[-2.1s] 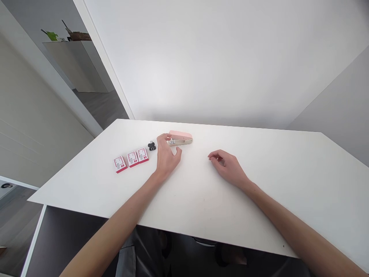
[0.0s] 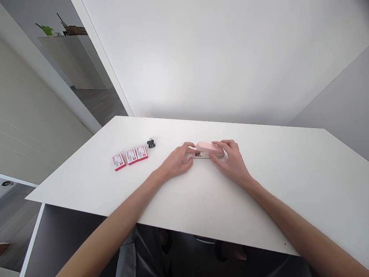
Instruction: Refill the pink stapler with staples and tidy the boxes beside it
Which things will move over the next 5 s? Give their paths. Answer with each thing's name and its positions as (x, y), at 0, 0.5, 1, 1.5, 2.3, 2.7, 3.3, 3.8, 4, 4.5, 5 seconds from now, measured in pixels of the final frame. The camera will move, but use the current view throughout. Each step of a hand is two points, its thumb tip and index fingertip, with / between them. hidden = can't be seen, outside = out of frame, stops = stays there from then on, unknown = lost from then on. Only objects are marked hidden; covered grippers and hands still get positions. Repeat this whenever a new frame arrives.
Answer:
pink stapler: (209, 150) (209, 154) (208, 156) (206, 156) (207, 157) (208, 154) (208, 151) (209, 151) (209, 152) (209, 155) (219, 162)
left hand: (192, 159)/(197, 148) (200, 158)/(203, 160) (202, 162)/(201, 163) (203, 162)/(201, 163) (206, 167)/(206, 161) (199, 158)/(200, 158) (189, 149)/(189, 149) (193, 151)/(192, 147) (194, 151)/(192, 144) (170, 145)/(166, 137) (137, 166)/(129, 150)
right hand: (212, 155)/(211, 145) (207, 158)/(209, 151) (207, 160)/(207, 155) (208, 159)/(208, 154) (213, 153)/(210, 149) (222, 144)/(219, 141) (224, 144)/(226, 139) (230, 144)/(229, 141) (231, 144)/(229, 141) (221, 154)/(216, 155) (213, 160)/(208, 163)

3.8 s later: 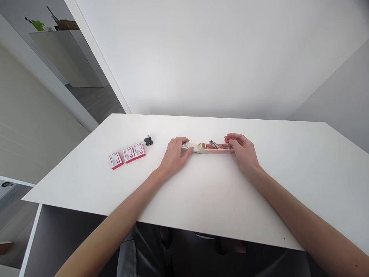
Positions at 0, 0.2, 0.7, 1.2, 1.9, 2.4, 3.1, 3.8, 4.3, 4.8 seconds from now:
pink stapler: (206, 148) (207, 148) (205, 151) (210, 155) (226, 150) stops
red and white staple box: (138, 150) (138, 150) (138, 150) (138, 150) (138, 150) (138, 150) (139, 142) (194, 160) (198, 159) (194, 150)
red and white staple box: (129, 154) (129, 154) (129, 154) (126, 158) (166, 159) (113, 150) (119, 154) (124, 156) stops
left hand: (191, 148)/(190, 143) (192, 148)/(190, 141) (167, 143)/(163, 134) (134, 164)/(125, 148) (151, 159)/(162, 153) (114, 151)/(115, 147) (139, 145)/(132, 135) (200, 174)/(190, 153) (199, 160)/(191, 153) (193, 151)/(186, 147)
right hand: (229, 140)/(227, 137) (230, 140)/(228, 137) (219, 150)/(215, 151) (212, 157)/(206, 160) (214, 158)/(208, 163) (212, 160)/(206, 164) (212, 160)/(206, 164) (204, 164)/(195, 160) (206, 159)/(197, 157) (208, 154)/(200, 150)

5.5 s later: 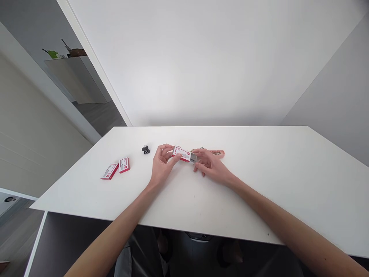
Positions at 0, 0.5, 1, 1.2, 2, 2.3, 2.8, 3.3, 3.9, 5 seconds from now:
pink stapler: (206, 152) (206, 152) (206, 152) (206, 152) (206, 152) (206, 152) (206, 152) (206, 152) (206, 152) (188, 150)
red and white staple box: (182, 154) (184, 156) (187, 159) (182, 155) (184, 156) (188, 160) (172, 161) (136, 167) hidden (133, 161)
small metal staple strip: hidden hidden hidden (195, 160) (192, 173) (192, 173) (192, 173) (192, 173) (192, 173) (194, 160)
left hand: (181, 154)/(172, 149) (183, 156)/(175, 150) (187, 160)/(179, 152) (182, 155)/(173, 149) (180, 155)/(180, 145) (185, 161)/(187, 151) (172, 159)/(171, 157) (143, 169)/(142, 162) (149, 167)/(149, 156) (179, 159)/(180, 148)
right hand: (196, 164)/(192, 155) (196, 163)/(195, 162) (197, 163)/(196, 166) (198, 162)/(199, 165) (198, 156)/(200, 168) (197, 159)/(202, 169) (198, 159)/(202, 171) (194, 165)/(201, 174) (194, 170)/(196, 172) (195, 159)/(195, 160)

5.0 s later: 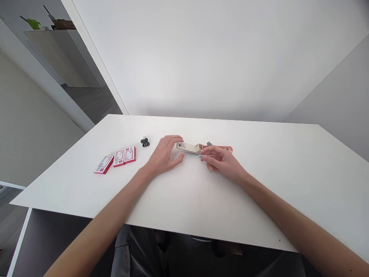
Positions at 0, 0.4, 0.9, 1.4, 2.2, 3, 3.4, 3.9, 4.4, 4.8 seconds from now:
small metal staple strip: (201, 156) (216, 149) (225, 139) (220, 140) (219, 139) (228, 139) (224, 142) (216, 140) (214, 142) (214, 143)
left hand: (183, 154)/(185, 143) (184, 157)/(188, 146) (185, 153)/(187, 148) (185, 154)/(187, 148) (185, 154)/(187, 148) (185, 154)/(187, 148) (185, 154)/(186, 148) (185, 154)/(186, 148) (186, 154)/(187, 148) (189, 160)/(189, 153)
right hand: (202, 156)/(201, 156) (218, 141)/(211, 150) (229, 133)/(221, 137) (222, 140)/(218, 136) (223, 139)/(221, 138) (231, 131)/(224, 135) (228, 134)/(223, 139) (219, 140)/(215, 138) (215, 143)/(217, 142) (214, 142)/(217, 142)

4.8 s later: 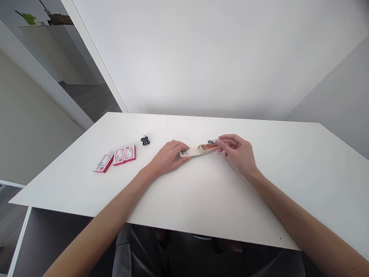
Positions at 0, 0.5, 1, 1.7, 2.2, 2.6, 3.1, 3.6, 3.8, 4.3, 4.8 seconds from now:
left hand: (190, 158)/(190, 152) (191, 160)/(192, 153) (191, 160)/(192, 153) (191, 160)/(192, 153) (191, 160)/(192, 153) (191, 159)/(192, 152) (188, 157)/(190, 151) (189, 158)/(191, 150) (191, 161)/(193, 150) (193, 164)/(194, 147) (194, 164)/(193, 142)
right hand: (216, 140)/(218, 140) (215, 142)/(215, 142) (217, 142)/(215, 143) (217, 141)/(213, 142) (216, 143)/(211, 143) (229, 135)/(225, 136) (230, 132)/(226, 136) (218, 140)/(214, 136) (213, 146)/(209, 140) (209, 150)/(206, 146) (207, 152)/(205, 148)

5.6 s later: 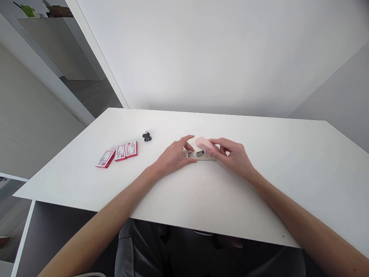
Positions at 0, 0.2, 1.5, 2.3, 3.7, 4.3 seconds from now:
pink stapler: (205, 150) (205, 150) (202, 147) (198, 154) (206, 159) (208, 159)
red and white staple box: (131, 149) (131, 149) (131, 149) (131, 149) (131, 150) (161, 162)
left hand: (196, 161)/(195, 138) (196, 161)/(195, 137) (192, 154)/(195, 136) (197, 169)/(201, 147) (141, 160)/(135, 146) (156, 177)/(162, 160)
right hand: (209, 150)/(206, 144) (208, 150)/(206, 144) (205, 152)/(203, 146) (204, 159)/(201, 151) (208, 155)/(209, 151) (212, 149)/(209, 153)

